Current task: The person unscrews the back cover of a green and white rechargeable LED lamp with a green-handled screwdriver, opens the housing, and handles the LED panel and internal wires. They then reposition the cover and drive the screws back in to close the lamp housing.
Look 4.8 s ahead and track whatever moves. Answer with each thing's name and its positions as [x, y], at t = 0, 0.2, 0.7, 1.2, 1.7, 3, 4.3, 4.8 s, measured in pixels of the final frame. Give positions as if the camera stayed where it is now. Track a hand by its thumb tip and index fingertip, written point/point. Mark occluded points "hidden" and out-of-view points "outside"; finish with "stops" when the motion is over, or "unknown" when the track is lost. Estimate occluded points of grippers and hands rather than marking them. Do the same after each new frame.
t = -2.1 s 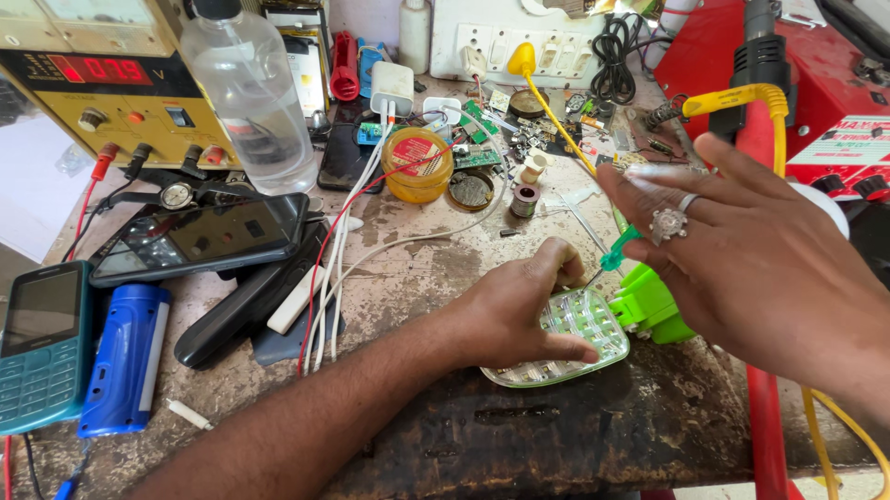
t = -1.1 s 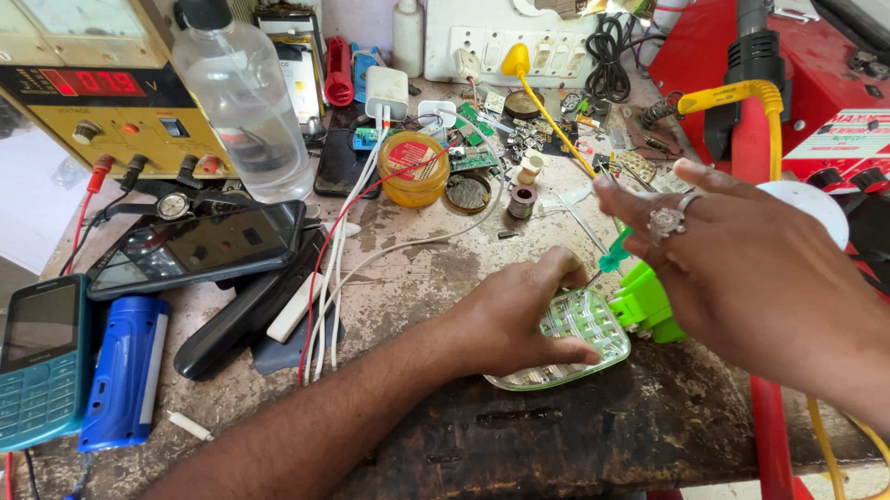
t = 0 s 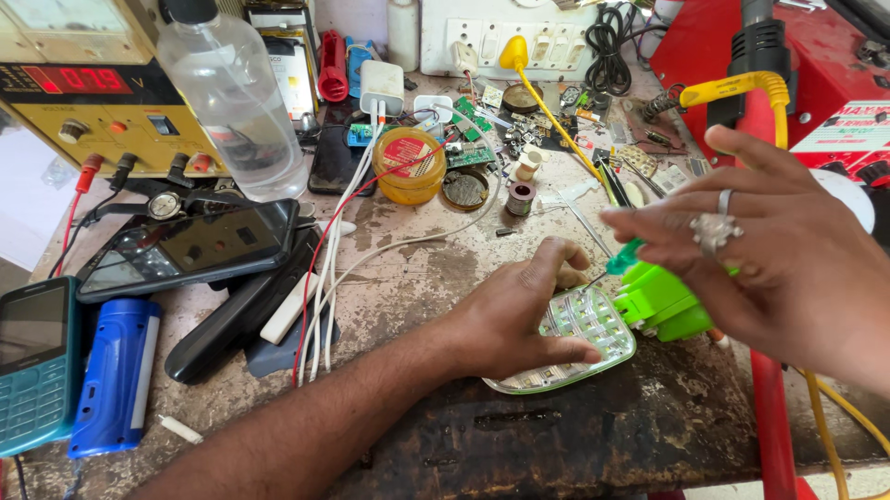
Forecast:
green and white folding LED lamp: [640, 301] [638, 304] [638, 304] [635, 306] [678, 300] stops
green-handled screwdriver: [623, 260] [616, 253] [619, 261] [620, 269] [708, 290] [765, 327] [763, 330] [803, 369]
left hand: [597, 364]/[577, 264] [598, 361]/[577, 263] [596, 362]/[571, 270] [599, 363]/[577, 272] [388, 271]/[390, 257] [586, 336]/[609, 293] [535, 284]/[537, 261] [566, 256]/[559, 252]
right hand: [658, 252]/[664, 253] [655, 247]/[652, 240] [646, 262]/[614, 230] [638, 268]/[627, 230] [758, 307]/[758, 266] outside/[879, 276] [836, 338]/[845, 300] [889, 380]/[889, 350]

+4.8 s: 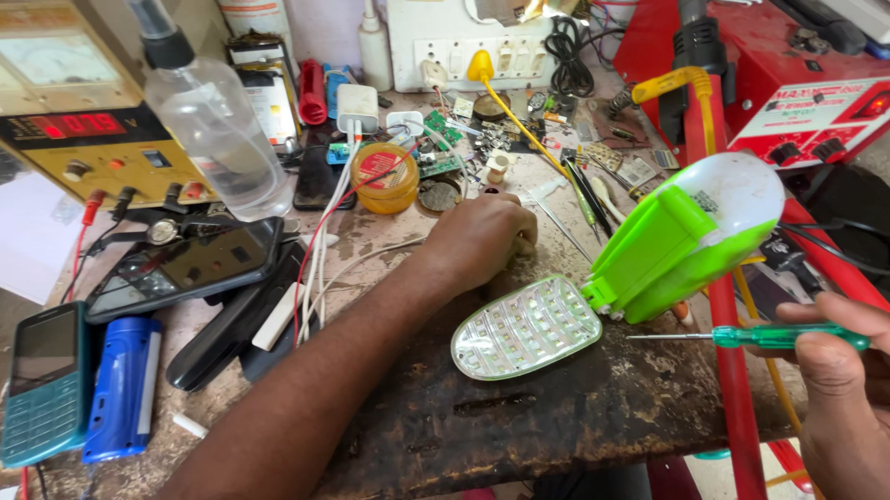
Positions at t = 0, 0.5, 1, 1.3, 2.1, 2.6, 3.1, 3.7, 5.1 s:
green-handled screwdriver: [748, 336] [755, 271] [759, 259] [754, 261] [745, 266] [708, 287] [649, 288] [624, 287] [628, 295]
left hand: [531, 250]/[526, 247] [593, 271]/[611, 249] [594, 257]/[622, 245] [596, 263]/[626, 248] [601, 268]/[631, 245] [617, 336]/[648, 275] [593, 340]/[641, 279] [577, 324]/[622, 281] [576, 334]/[617, 293]
right hand: [818, 337]/[822, 312] [874, 268]/[823, 246] [878, 255]/[828, 227] [877, 254]/[829, 239] [857, 259]/[823, 219] [748, 267]/[750, 229] [674, 262]/[677, 236] [633, 261]/[640, 235] [621, 305]/[611, 235]

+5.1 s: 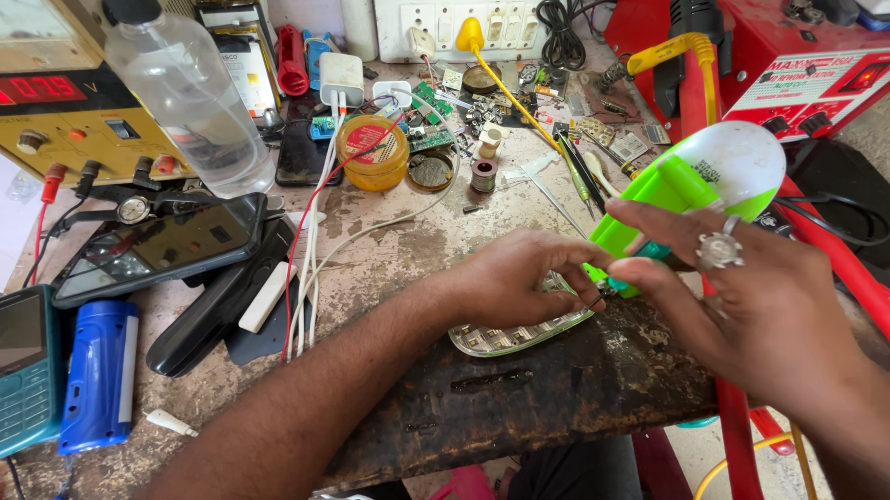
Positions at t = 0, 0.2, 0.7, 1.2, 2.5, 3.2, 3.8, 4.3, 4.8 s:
green and white folding LED lamp: [615, 247] [612, 245] [614, 249] [609, 253] [608, 238] [605, 245] [592, 247] stops
green-handled screwdriver: [633, 267] [626, 282] [627, 280] [628, 277] [621, 284] [639, 282] [674, 296] [675, 279] [579, 173]
left hand: [574, 309]/[617, 267] [565, 298]/[620, 269] [567, 301]/[608, 268] [581, 293]/[582, 248] [567, 272]/[575, 255] [571, 270]/[578, 244] [370, 249]/[371, 238] [437, 213]/[428, 212] [464, 228]/[482, 238]
right hand: [624, 277]/[616, 205] [630, 284]/[618, 213] [624, 298]/[597, 210] [621, 297]/[606, 212] [619, 312]/[631, 247] [631, 306]/[677, 227] [654, 303]/[737, 244] [656, 292]/[748, 219] [564, 197]/[659, 79]

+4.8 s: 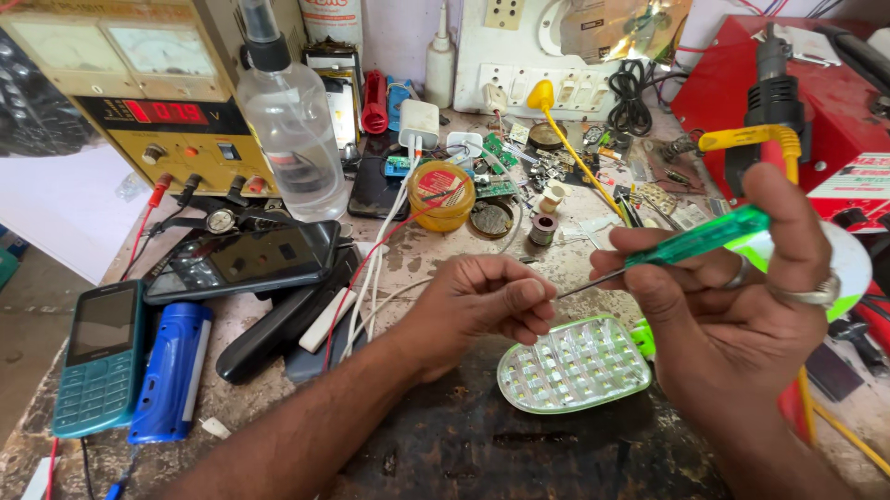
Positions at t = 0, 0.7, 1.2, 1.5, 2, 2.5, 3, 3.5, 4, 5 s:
green and white folding LED lamp: [647, 335] [647, 335] [637, 338] [633, 335] [632, 325] [626, 321] [631, 324] [642, 323] [644, 338] [656, 337]
green-handled screwdriver: [662, 254] [641, 268] [601, 271] [575, 279] [563, 288] [561, 296] [556, 303] [564, 296] [561, 304] [561, 305]
left hand: [531, 284]/[545, 295] [542, 291]/[556, 318] [529, 334]/[564, 322] [507, 341]/[540, 333] [517, 347]/[539, 333] [541, 381]/[542, 333] [541, 378]/[539, 322] [544, 377]/[541, 304] [542, 379]/[546, 317] [542, 377]/[532, 283]
right hand: [643, 274]/[755, 180] [617, 287]/[706, 204] [592, 293]/[622, 210] [568, 302]/[592, 223] [562, 313]/[572, 237] [565, 305]/[570, 247] [554, 309]/[538, 263] [561, 302]/[528, 232] [559, 322]/[543, 243] [567, 321]/[543, 267]

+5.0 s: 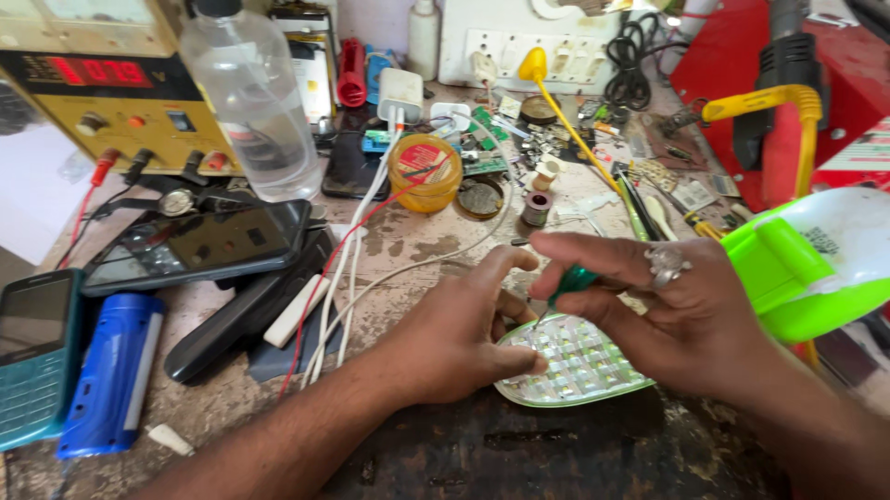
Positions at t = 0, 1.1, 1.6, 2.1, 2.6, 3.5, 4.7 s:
green and white folding LED lamp: [670, 322] [666, 341] stops
green-handled screwdriver: [563, 287] [682, 234] [680, 232] [683, 234] [662, 251] [634, 273] [591, 335]
left hand: [540, 370]/[527, 265] [533, 245]/[526, 248] [533, 286]/[534, 274] [537, 281]/[536, 254] [545, 308]/[559, 241] [542, 311]/[565, 234] [555, 403]/[589, 301]
right hand: [569, 306]/[543, 242] [676, 252]/[756, 169] [679, 247]/[756, 160] [696, 240]/[784, 156] [670, 255]/[750, 175] [639, 285]/[694, 203] [602, 354]/[581, 296]

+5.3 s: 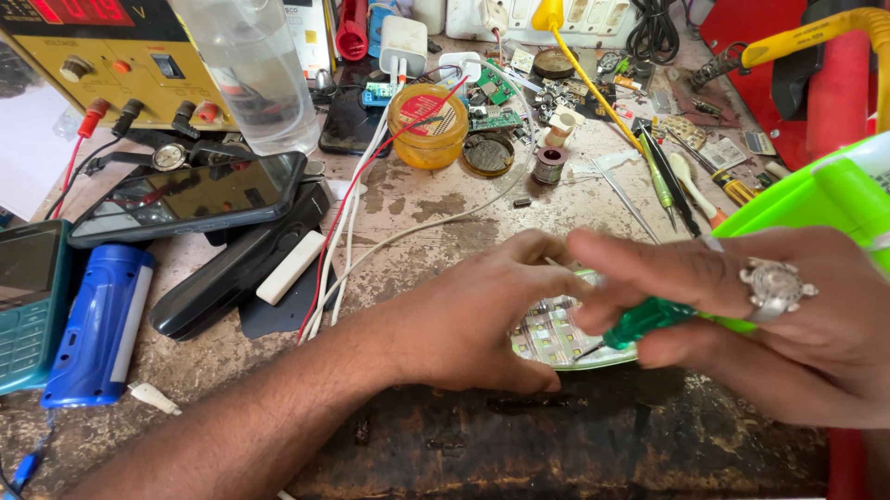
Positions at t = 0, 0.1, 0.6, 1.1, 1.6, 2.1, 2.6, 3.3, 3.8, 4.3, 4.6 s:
green and white folding LED lamp: [702, 292] [704, 298] [705, 289] [699, 293] [699, 295] [702, 291] [716, 279] [737, 288] [680, 208] [596, 135] [648, 208]
green-handled screwdriver: [629, 329] [622, 321] [620, 339] [631, 329] [625, 310] [614, 351] [606, 372] outside outside [777, 16] [790, 158]
left hand: [541, 391]/[585, 284] [543, 390]/[594, 286] [539, 386]/[583, 304] [536, 384]/[585, 297] [539, 386]/[583, 301] [540, 387]/[581, 318] [539, 386]/[586, 301] [566, 412]/[592, 286] [586, 297]/[577, 98] [537, 250]/outside [576, 319]/[561, 55]
right hand: [647, 358]/[580, 251] [638, 344]/[576, 241] [640, 357]/[583, 280] [654, 353]/[599, 245] [636, 344]/[571, 221] [674, 361]/[589, 322] [631, 383]/[612, 339] [863, 244]/outside [651, 175]/[794, 70] [642, 256]/[636, 7] [673, 317]/[690, 118]

